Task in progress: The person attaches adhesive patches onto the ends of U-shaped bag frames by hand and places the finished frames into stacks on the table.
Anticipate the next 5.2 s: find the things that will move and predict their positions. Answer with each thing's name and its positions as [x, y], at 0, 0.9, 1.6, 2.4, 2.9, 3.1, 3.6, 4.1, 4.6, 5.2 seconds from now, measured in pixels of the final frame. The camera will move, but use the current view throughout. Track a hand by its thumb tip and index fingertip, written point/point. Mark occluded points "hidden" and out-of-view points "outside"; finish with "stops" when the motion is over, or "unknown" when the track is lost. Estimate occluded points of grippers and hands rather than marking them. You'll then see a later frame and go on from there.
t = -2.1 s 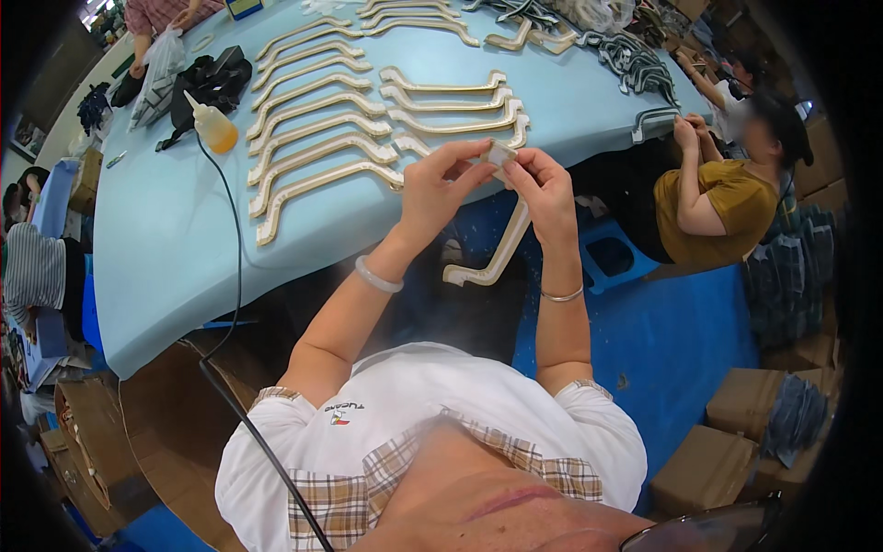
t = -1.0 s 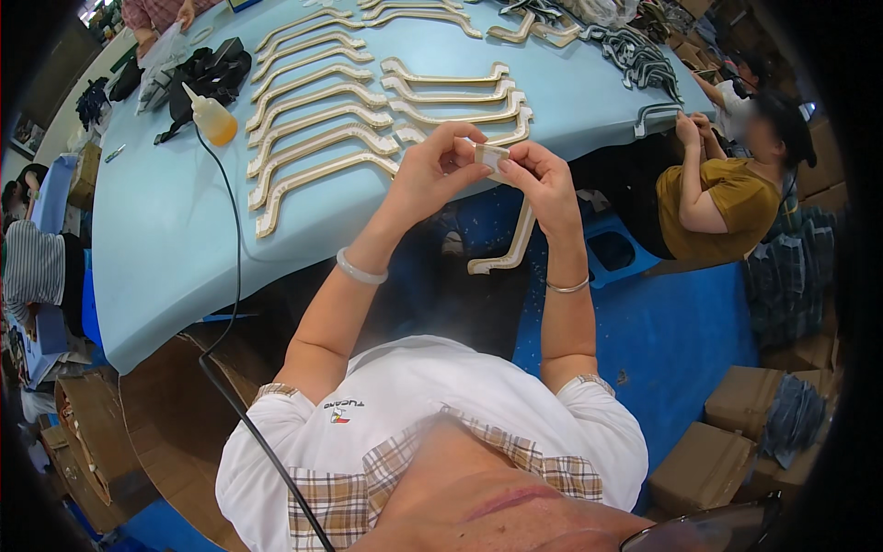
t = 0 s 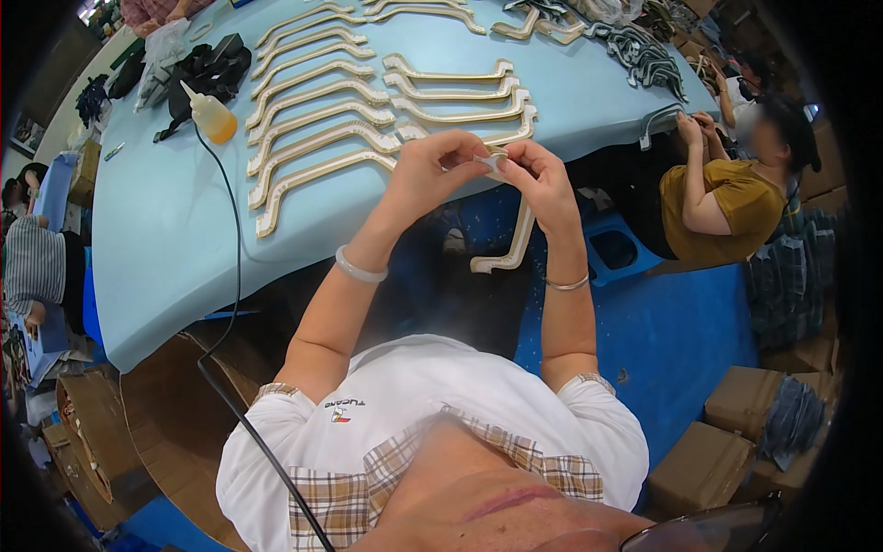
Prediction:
beige U-shaped bag frame: [524, 225] [524, 227] [516, 227] [506, 230] [514, 245] [516, 245] [523, 281] [514, 288] [550, 240] [514, 224]
left hand: [484, 168]/[481, 154] [482, 169]/[480, 150] [483, 168]/[479, 151] [484, 169]/[481, 172] [500, 179]/[493, 185] [501, 174]/[498, 183] [520, 196]/[520, 210] [514, 193]/[516, 201] [420, 174]/[421, 165] [462, 170]/[463, 172]
right hand: [500, 161]/[501, 161] [498, 163]/[500, 158] [493, 161]/[495, 159] [491, 181]/[497, 189] [497, 188]/[508, 201] [502, 192]/[509, 201] [513, 210]/[525, 222] [547, 202]/[551, 226] [660, 200]/[642, 215] [611, 214]/[591, 222]

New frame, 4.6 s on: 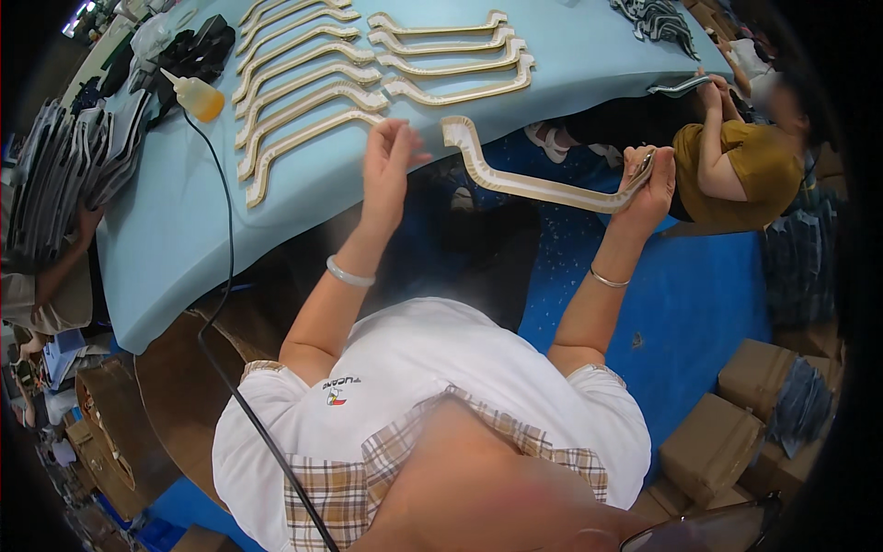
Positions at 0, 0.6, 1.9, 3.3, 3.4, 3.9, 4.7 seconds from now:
beige U-shaped bag frame: [549, 192] [511, 177] [480, 154] [473, 160] [473, 167] [465, 170] [447, 189]
left hand: [405, 128]/[407, 120] [449, 121]/[451, 123] [466, 151]/[476, 133] [476, 150]/[467, 144] [476, 153]/[469, 150] [479, 156]/[472, 155] [491, 143]/[487, 146]
right hand: [668, 149]/[650, 165] [617, 166]/[596, 174] [499, 148]/[494, 143] [492, 149]/[490, 149] [490, 153]/[490, 154] [493, 155]/[490, 157] [508, 140]/[506, 147]

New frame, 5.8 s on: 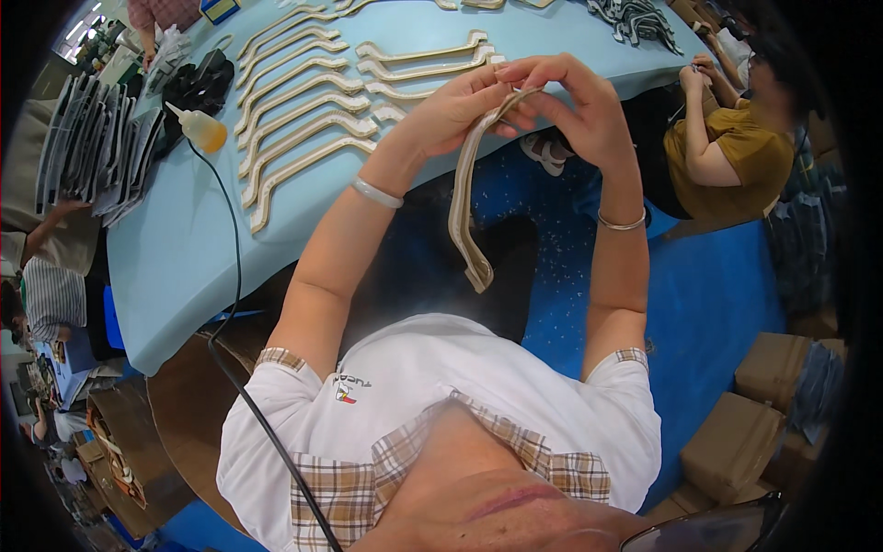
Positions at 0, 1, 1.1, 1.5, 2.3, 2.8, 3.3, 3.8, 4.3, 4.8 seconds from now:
beige U-shaped bag frame: [462, 186] [521, 16] [518, 14] [474, 17] [413, 23] stops
left hand: [508, 84]/[532, 84] [453, 73]/[432, 48] [444, 55]/[428, 40] [390, 31]/[398, 30] [355, 16]/[349, 23] [364, 34]/[352, 33] [368, 29]/[355, 31] [369, 35]/[353, 37] [383, 23]/[373, 25] outside/[415, 1]
right hand: [534, 95]/[530, 76] outside outside outside [477, 1]/[483, 1] [461, 2]/outside [503, 8]/[501, 9] outside outside outside

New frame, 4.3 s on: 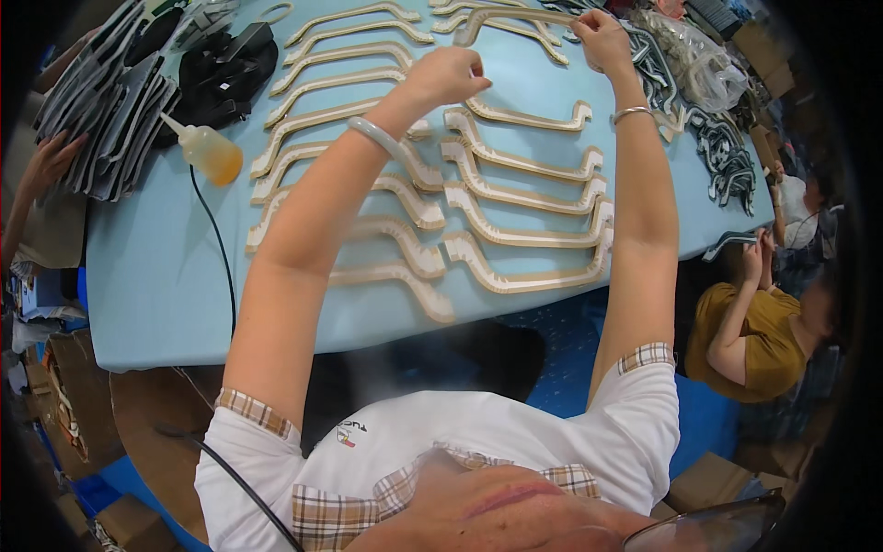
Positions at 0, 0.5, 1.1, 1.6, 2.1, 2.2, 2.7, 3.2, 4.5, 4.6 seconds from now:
beige U-shaped bag frame: [521, 14] [657, 107] [578, 449] [552, 491] [541, 512] [542, 526] [550, 499] [554, 487] [548, 499] [548, 496]
left hand: [489, 84]/[473, 77] [563, 109]/[558, 100] [551, 293]/[556, 293] [546, 360]/[540, 360] [543, 394]/[542, 388] [549, 389]/[556, 378] [546, 358]/[558, 341] [544, 350]/[547, 336] [536, 367]/[545, 366] [536, 367]/[545, 366]
right hand: [573, 23]/[580, 22] [704, 122]/[699, 117] [577, 362]/[580, 356] [564, 376]/[586, 350] [570, 387]/[576, 379] [568, 380]/[573, 368] [561, 361]/[562, 347] [557, 349]/[559, 338] [558, 366]/[551, 357] [557, 364]/[550, 355]

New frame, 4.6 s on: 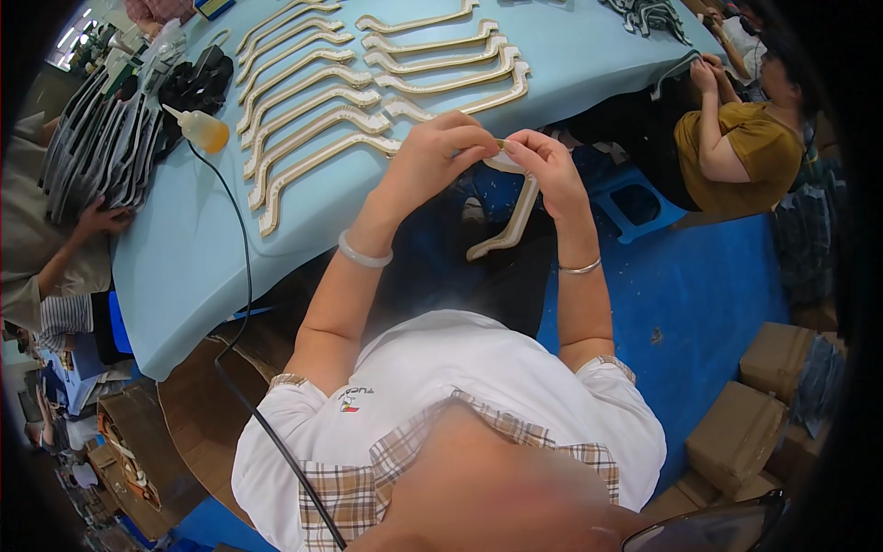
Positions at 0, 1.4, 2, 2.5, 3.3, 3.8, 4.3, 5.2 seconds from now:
beige U-shaped bag frame: [526, 204] [520, 215] [519, 246] [493, 250] [540, 226] [534, 193] [514, 232] [389, 242]
left hand: [486, 151]/[492, 146] [503, 162]/[501, 170] [509, 169]/[509, 176] [498, 165]/[496, 171] [392, 129]/[408, 125] [387, 151]/[424, 142] [391, 196]/[411, 191] [388, 230]/[388, 233]
right hand: [507, 148]/[501, 148] [508, 170]/[516, 178] [508, 178]/[523, 191] [502, 170]/[511, 187] [632, 134]/[621, 149] [646, 144]/[632, 149] [610, 185]/[596, 187] [518, 271]/[518, 270]

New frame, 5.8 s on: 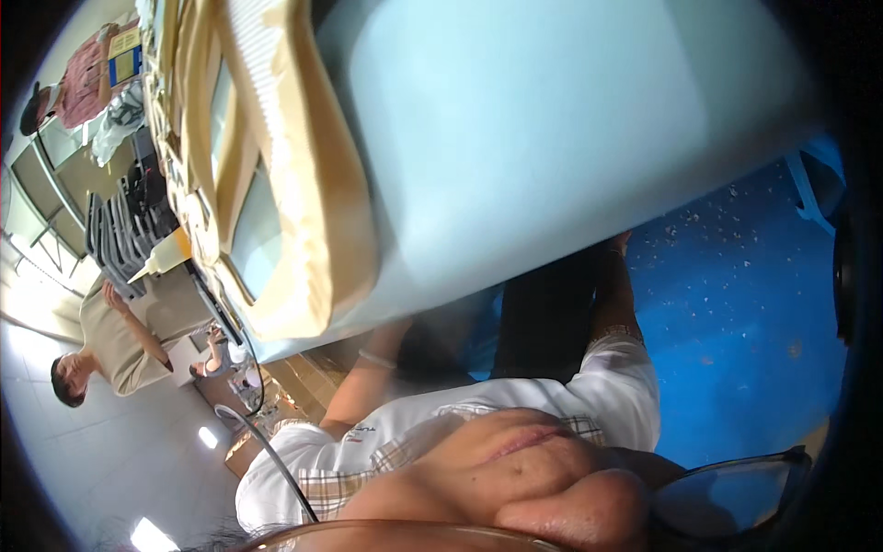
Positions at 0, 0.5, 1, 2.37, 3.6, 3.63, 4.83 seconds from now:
beige U-shaped bag frame: [447, 275] [459, 283] [461, 276] [400, 325] [389, 328] [388, 328] [381, 322]
beige U-shaped bag frame: hidden hidden hidden outside [325, 125] [330, 117] [319, 135]
left hand: [422, 278]/[424, 271] [415, 271]/[420, 266] [419, 262]/[428, 259] [390, 329]/[404, 310] [377, 330]/[387, 311] stops
right hand: [600, 221]/[611, 221] [600, 223]/[607, 212] [610, 255]/[612, 249] unknown

